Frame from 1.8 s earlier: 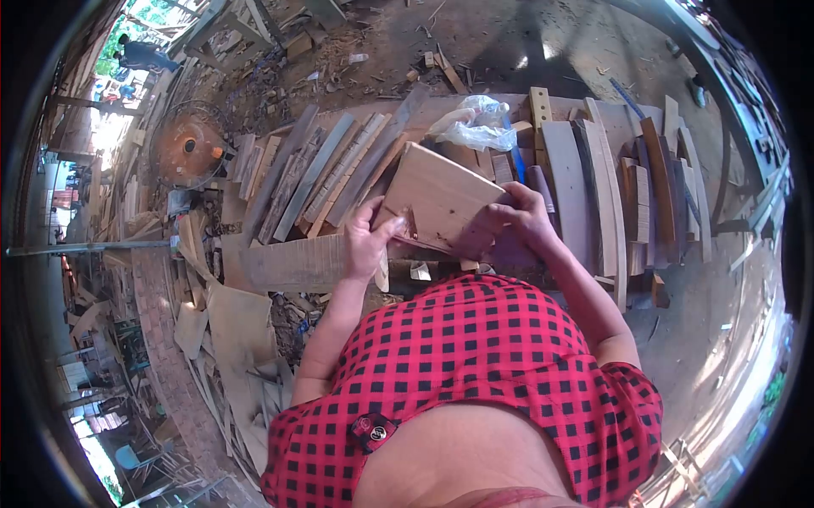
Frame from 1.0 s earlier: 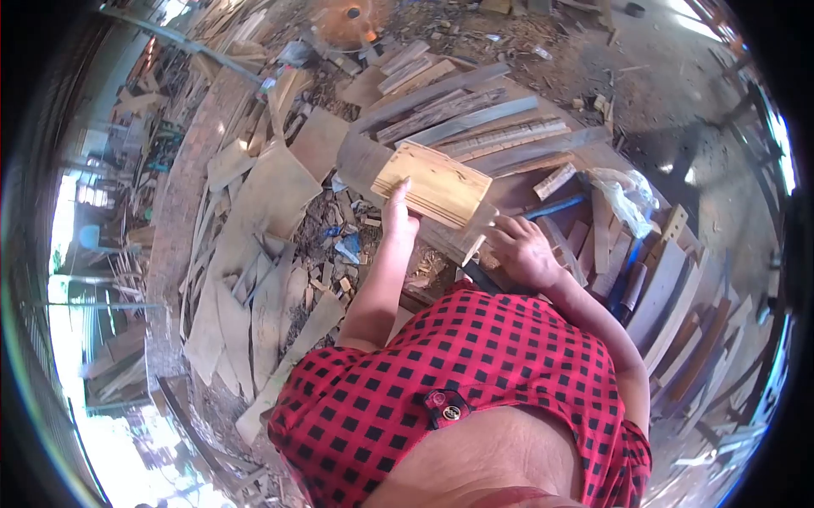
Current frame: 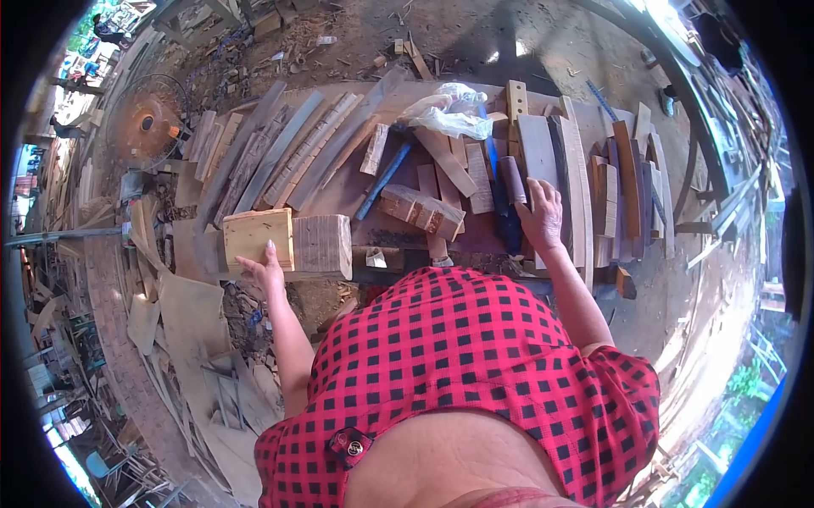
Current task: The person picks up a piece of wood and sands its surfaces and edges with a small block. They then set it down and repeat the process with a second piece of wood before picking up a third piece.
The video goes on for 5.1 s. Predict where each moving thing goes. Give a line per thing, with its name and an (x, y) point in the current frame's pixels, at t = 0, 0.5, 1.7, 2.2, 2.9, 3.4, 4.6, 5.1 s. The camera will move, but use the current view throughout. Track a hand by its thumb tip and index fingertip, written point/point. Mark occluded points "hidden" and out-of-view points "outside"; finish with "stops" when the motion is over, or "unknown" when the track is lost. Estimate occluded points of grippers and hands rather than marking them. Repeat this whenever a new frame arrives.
light rectangular wooden board: (258, 239) (260, 243) (238, 252) (255, 248) stops
small wooden sanding block: (421, 211) (411, 209) (297, 225) (238, 238) (252, 240) (268, 244) (295, 236) (234, 223)
left hand: (272, 241)/(234, 257) (263, 246)/(236, 261) (263, 234)/(249, 226) (231, 266)/(216, 269) unknown
right hand: (520, 205)/(530, 178) (426, 237)/(416, 194) (286, 246)/(268, 236) (239, 254)/(219, 240) (248, 265)/(225, 258) (264, 265)/(239, 262) (292, 259)/(265, 255) (234, 244)/(211, 239)

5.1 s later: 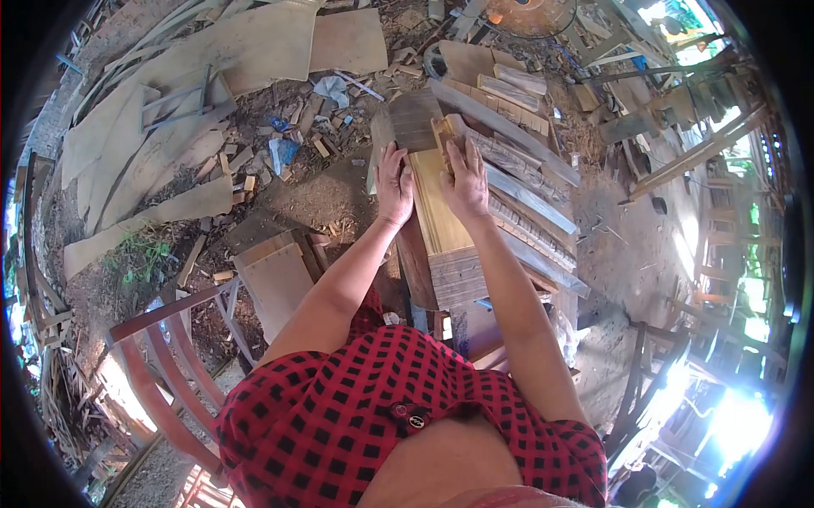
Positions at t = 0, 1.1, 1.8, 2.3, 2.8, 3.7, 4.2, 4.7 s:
small wooden sanding block: (455, 152) (437, 198) (426, 142) (462, 240) (456, 159) (436, 172) (447, 197) (456, 220)
left hand: (411, 168)/(404, 149) (409, 168)/(404, 150) (410, 167)/(405, 150) (410, 168)/(404, 149) (409, 169)/(404, 151) (409, 169)/(404, 151) (476, 197)/(474, 167) (484, 260)/(486, 239)
right hand: (448, 172)/(454, 140) (429, 218)/(432, 185) (419, 162)/(425, 131) (454, 264)/(459, 234) (448, 181)/(454, 150) (426, 194)/(434, 162) (432, 232)/(443, 197) (437, 241)/(444, 208)

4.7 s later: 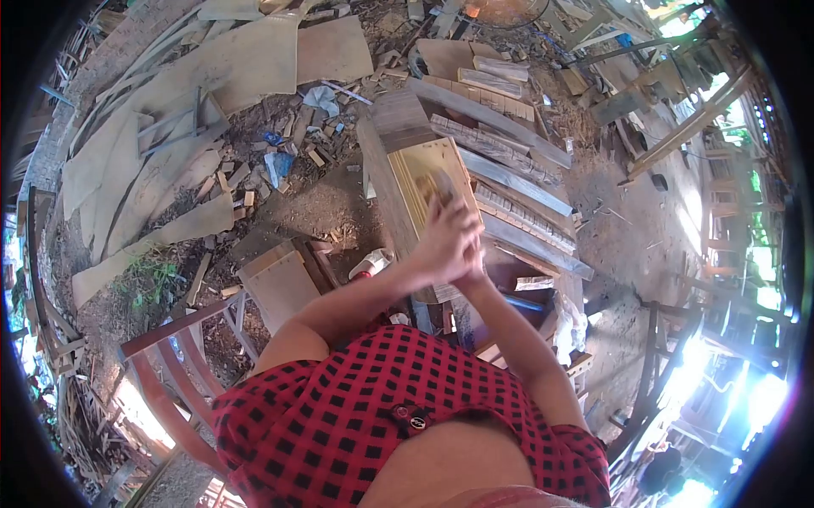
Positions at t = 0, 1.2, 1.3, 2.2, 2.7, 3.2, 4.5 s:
small wooden sanding block: (445, 211) (440, 199) (425, 167) (441, 160) (461, 213) (418, 145) (454, 232)
left hand: (476, 247)/(476, 226) (471, 233)/(471, 201) (454, 192)/(455, 163) (470, 183)/(473, 159) (487, 245)/(490, 213) (443, 162)/(441, 132) (478, 266)/(473, 226)
right hand: (430, 234)/(433, 201) (430, 228)/(431, 202) (419, 197)/(419, 172) (445, 177)/(449, 155) (447, 248)/(460, 218) (414, 178)/(414, 147) (437, 259)/(446, 225)

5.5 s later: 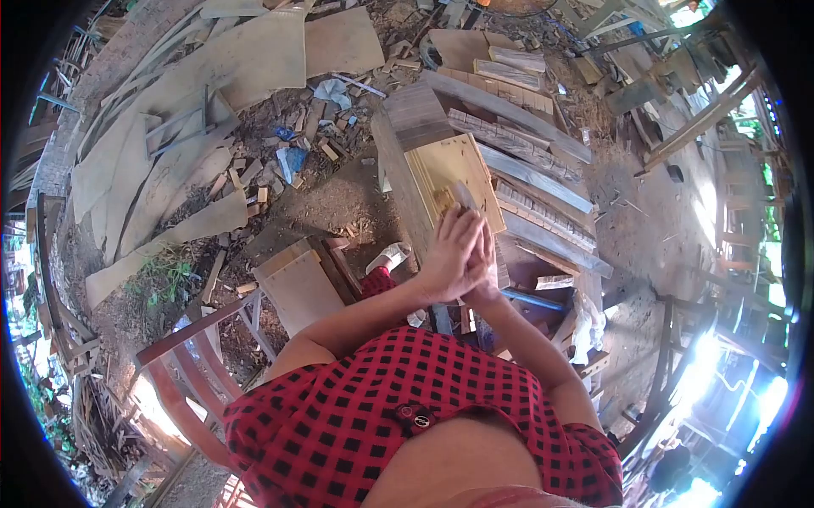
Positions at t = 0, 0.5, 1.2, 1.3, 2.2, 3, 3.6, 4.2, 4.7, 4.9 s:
light rectangular wooden board: (454, 188) (454, 188) (454, 188) (454, 188) (454, 188) (454, 188) (454, 188) (457, 190) (450, 194) (455, 208)
small wooden sanding block: (463, 224) (441, 175) (454, 140) (455, 151) (461, 162) (427, 155) (461, 174) (479, 226) (504, 246) (511, 262)
left hand: (485, 263)/(478, 216) (468, 199)/(455, 159) (482, 161)/(471, 124) (482, 171)/(469, 134) (490, 188)/(476, 147) (461, 179)/(438, 138) (494, 204)/(472, 156) (425, 172)/(408, 146) (423, 163)/(407, 149) (431, 195)/(442, 157)
right hand: (446, 254)/(457, 218) (429, 207)/(437, 168) (436, 167)/(445, 129) (440, 177)/(449, 140) (450, 191)/(456, 155) (420, 189)/(425, 145) (448, 203)/(457, 166) (483, 252)/(478, 220) (500, 276)/(510, 244) (507, 280)/(517, 245)

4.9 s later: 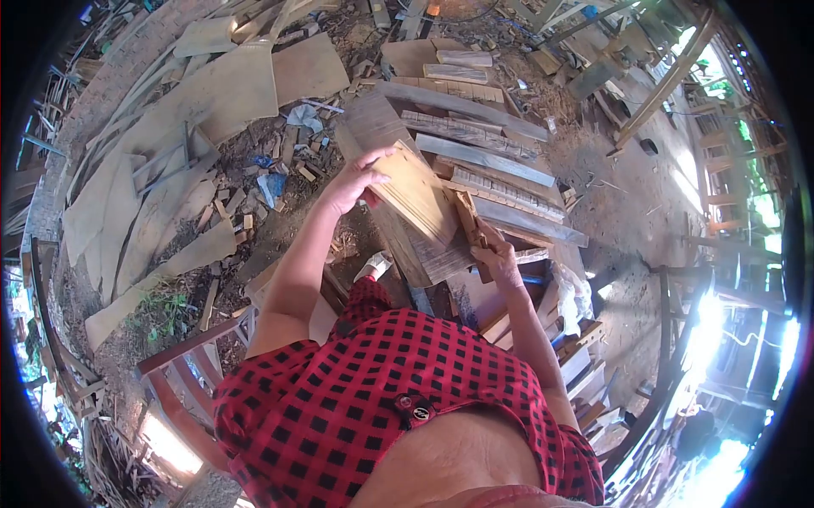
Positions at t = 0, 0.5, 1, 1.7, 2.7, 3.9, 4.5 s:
light rectangular wooden board: (413, 193) (439, 206) (437, 171) (404, 176) stops
small wooden sanding block: (473, 235) (481, 239) (518, 239) (438, 213) (405, 187) (423, 183) (436, 189)
left hand: (386, 180)/(393, 147) (407, 211)/(423, 183) (428, 129)/(424, 121) (422, 173)/(418, 151) (423, 196)/(415, 174) (444, 190)/(438, 170) (460, 201)/(452, 179)
right hand: (473, 252)/(477, 219) (483, 252)/(482, 225) (525, 247)/(527, 222) (430, 224)/(427, 196) (409, 211)/(411, 180) (425, 204)/(428, 175) (440, 213)/(443, 185)

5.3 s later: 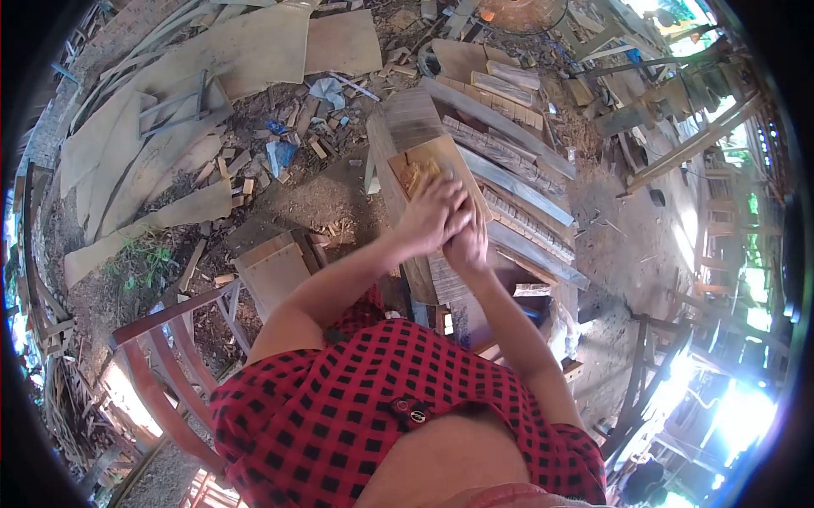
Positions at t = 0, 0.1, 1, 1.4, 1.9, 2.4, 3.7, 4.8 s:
small wooden sanding block: (441, 198) (446, 227) (451, 231) (440, 154) (462, 226) (451, 149) (434, 225) (444, 155)
left hand: (468, 216)/(463, 190) (465, 252)/(463, 221) (470, 253)/(469, 225) (455, 159)/(456, 143) (480, 245)/(479, 219) (465, 158)/(467, 144) (453, 248)/(451, 220) (466, 169)/(462, 152)
right hand: (444, 223)/(456, 194) (443, 254)/(455, 224) (451, 254)/(461, 225) (434, 175)/(450, 145) (457, 248)/(472, 221) (440, 168)/(457, 140) (430, 250)/(444, 219) (445, 174)/(456, 149)

